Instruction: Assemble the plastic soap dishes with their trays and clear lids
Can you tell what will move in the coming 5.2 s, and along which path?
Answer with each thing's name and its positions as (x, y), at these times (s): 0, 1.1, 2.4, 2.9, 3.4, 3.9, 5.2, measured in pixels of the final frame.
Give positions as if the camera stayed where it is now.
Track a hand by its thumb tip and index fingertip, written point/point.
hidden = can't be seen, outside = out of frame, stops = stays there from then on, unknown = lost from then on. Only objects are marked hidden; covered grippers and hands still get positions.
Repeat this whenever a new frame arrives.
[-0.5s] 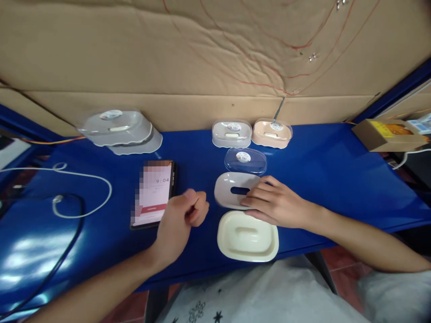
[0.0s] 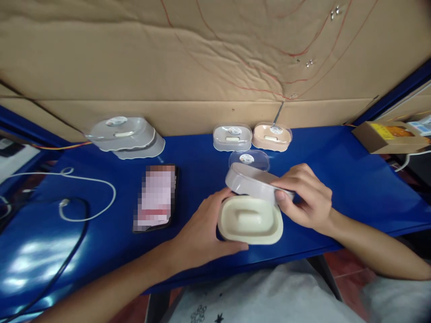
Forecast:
cream soap dish base: (250, 220) (232, 200) (231, 199) (232, 198) (244, 186) (267, 167) (191, 152)
gray slotted soap tray: (256, 183) (232, 198) (231, 197) (232, 195) (244, 184) (267, 165) (191, 150)
clear lid with sticker: (249, 161) (248, 163) (232, 192) (232, 191) (244, 177) (267, 161) (190, 146)
left hand: (246, 248)/(236, 189) (217, 187)/(223, 182) (219, 183)/(224, 181) (218, 182)/(223, 179) (213, 180)/(225, 177) (220, 187)/(226, 182) (238, 203)/(239, 207)
right hand: (276, 191)/(268, 186) (256, 178)/(249, 160) (253, 216)/(237, 214) (247, 217)/(237, 203) (257, 200)/(248, 176) (273, 176)/(268, 166) (227, 153)/(222, 133)

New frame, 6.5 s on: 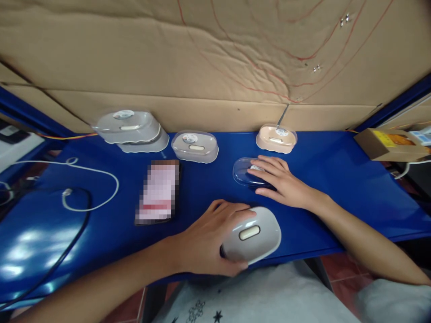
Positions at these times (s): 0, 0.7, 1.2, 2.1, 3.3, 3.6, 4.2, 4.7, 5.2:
cream soap dish base: (251, 236) (247, 213) (250, 216) (259, 236) (244, 227) (242, 222) (236, 216) (237, 207) (234, 203)
gray slotted soap tray: (251, 234) (247, 210) (257, 186) (253, 180) (249, 181) (252, 179) (243, 202) (239, 204) (234, 201)
clear lid with sticker: (253, 171) (253, 153) stops
left hand: (247, 269)/(260, 217) (241, 237)/(242, 190) (236, 232)/(237, 189) (217, 197)/(216, 215) (238, 209)/(251, 213) (233, 198)/(247, 206) (223, 184)/(243, 190) (223, 188)/(239, 189) (219, 186)/(232, 186)
right hand: (258, 194)/(247, 174) (254, 229)/(243, 199) (262, 199)/(254, 181) (260, 222)/(262, 217) (255, 198)/(247, 182) (254, 200)/(249, 182) (246, 232)/(238, 211) (247, 230)/(237, 215) (251, 234)/(236, 207)

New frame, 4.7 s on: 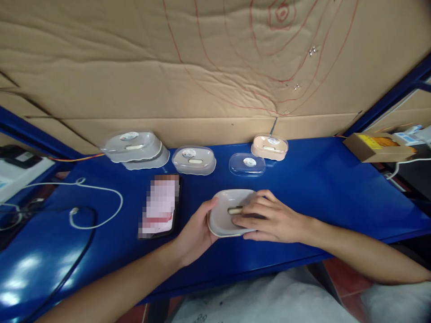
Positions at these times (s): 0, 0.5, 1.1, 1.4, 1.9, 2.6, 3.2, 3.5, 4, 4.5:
cream soap dish base: (235, 215) (232, 211) (232, 211) (232, 210) (230, 208) (231, 209) (229, 207) (232, 204) (235, 160) (233, 152)
gray slotted soap tray: (236, 212) (231, 209) (231, 210) (231, 210) (228, 206) (229, 208) (225, 206) (229, 202) (233, 159) (231, 151)
clear lid with sticker: (247, 163) (247, 163) (249, 172) (251, 169) (231, 202) (232, 202) (227, 200) (230, 195) (233, 154) (232, 147)
left hand: (221, 198)/(236, 198) (217, 196)/(229, 195) (216, 195)/(229, 193) (216, 194)/(228, 193) (210, 187)/(232, 190) (213, 190)/(231, 189) (211, 188)/(228, 189) (208, 187)/(234, 193) (216, 191)/(235, 203) (216, 191)/(232, 206)
right hand: (246, 237)/(235, 223) (249, 241)/(234, 215) (252, 188)/(250, 170) (255, 182)/(253, 165) (248, 225)/(237, 198) (249, 224)/(238, 195) (247, 229)/(236, 194) (253, 218)/(243, 191) (253, 167)/(239, 153) (202, 168)/(199, 142)

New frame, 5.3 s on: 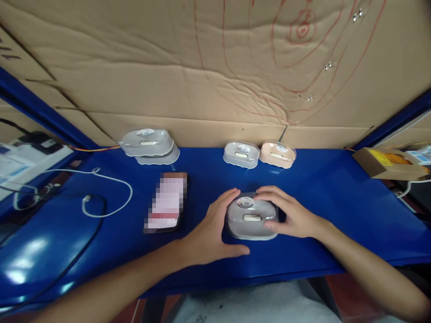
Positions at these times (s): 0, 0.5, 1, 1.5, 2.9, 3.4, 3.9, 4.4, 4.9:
cream soap dish base: (252, 221) (258, 226) (257, 226) (257, 228) (261, 255) (261, 249) (253, 250) (255, 259) (246, 232)
gray slotted soap tray: (252, 219) (258, 224) (257, 223) (258, 224) (258, 206) (250, 199) stops
clear lid with sticker: (252, 210) (254, 185) (245, 175) stops
left hand: (246, 252)/(237, 191) (241, 249)/(249, 214) (245, 250)/(242, 205) (246, 255)/(244, 203) (241, 278)/(235, 265) (232, 260)/(228, 269) (215, 207)/(210, 239) (237, 213)/(236, 239) (235, 239)/(246, 227)
right hand: (262, 224)/(253, 198) (263, 200)/(258, 180) (262, 252)/(246, 208) (261, 249)/(248, 218) (257, 229)/(251, 195) (282, 237)/(280, 236) (258, 290)/(238, 263) (268, 301)/(250, 272) (269, 256)/(250, 224)

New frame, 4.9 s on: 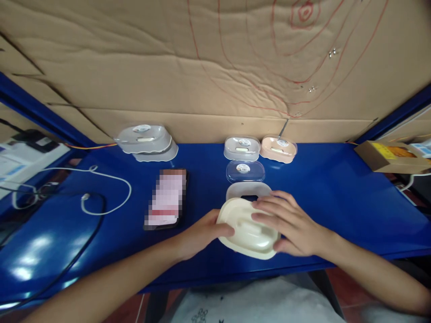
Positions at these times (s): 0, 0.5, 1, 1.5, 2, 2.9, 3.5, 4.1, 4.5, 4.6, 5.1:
cream soap dish base: (248, 228) (252, 242) (243, 216) (240, 211) (241, 205) (245, 215) (244, 210) stops
gray slotted soap tray: (249, 192) (246, 196) (247, 201) (243, 201) (241, 202) (245, 214) (244, 208) stops
clear lid with sticker: (245, 170) (245, 170) (245, 170) (245, 170) (245, 170) (252, 179) (262, 176) (265, 182) (249, 202) (249, 202) (248, 206)
left hand: (237, 235)/(247, 223) (246, 237)/(252, 237) (225, 193)/(247, 206) (221, 187)/(244, 195) (225, 191)/(240, 194) (232, 197)/(245, 199) (231, 195)/(243, 197) (230, 195)/(244, 198) (227, 191)/(244, 195) (227, 191)/(245, 195) (226, 189)/(247, 198)
right hand: (271, 252)/(251, 220) (262, 215)/(254, 202) (266, 224)/(256, 208) (261, 221)/(251, 207) (258, 225)/(247, 210) (263, 198)/(257, 182) (266, 191)/(266, 178) (266, 195)/(268, 175) (262, 227)/(253, 194) (261, 230)/(252, 195) (261, 233)/(249, 200)

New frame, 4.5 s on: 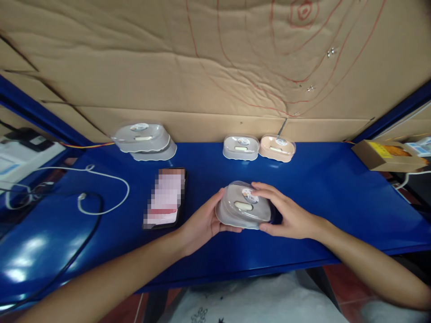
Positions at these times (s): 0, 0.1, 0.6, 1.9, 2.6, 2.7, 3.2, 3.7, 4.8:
cream soap dish base: (244, 209) (244, 209) (244, 209) (244, 208) (244, 207) (243, 206) (244, 207) (230, 172) (206, 165)
gray slotted soap tray: (244, 207) (244, 207) (244, 207) (244, 206) (244, 205) (243, 204) (244, 205) (230, 169) (206, 163)
clear lid with sticker: (248, 200) (249, 200) (247, 205) (248, 207) (248, 206) (246, 204) (246, 200) (230, 164) (205, 159)
cream soap dish base: (240, 150) (240, 150) (240, 150) (240, 150) (240, 150) (240, 150) (240, 150) (240, 150) (256, 173)
gray slotted soap tray: (240, 148) (240, 148) (240, 148) (240, 148) (240, 148) (240, 148) (240, 148) (240, 148) (256, 171)
clear lid with sticker: (241, 144) (241, 144) (241, 144) (241, 144) (241, 144) (241, 144) (241, 144) (241, 144) (256, 166)
left hand: (226, 189)/(244, 193) (226, 189)/(244, 194) (225, 188)/(246, 197) (223, 185)/(243, 192) (224, 187)/(243, 194) (224, 186)/(243, 193) (227, 190)/(241, 198) (218, 187)/(233, 202) (229, 193)/(236, 207)
right hand: (261, 225)/(253, 192) (260, 228)/(251, 194) (260, 231)/(248, 198) (257, 230)/(249, 202) (258, 228)/(250, 200) (258, 228)/(249, 199) (256, 232)/(248, 193) (239, 193)/(232, 160) (255, 183)/(254, 167)

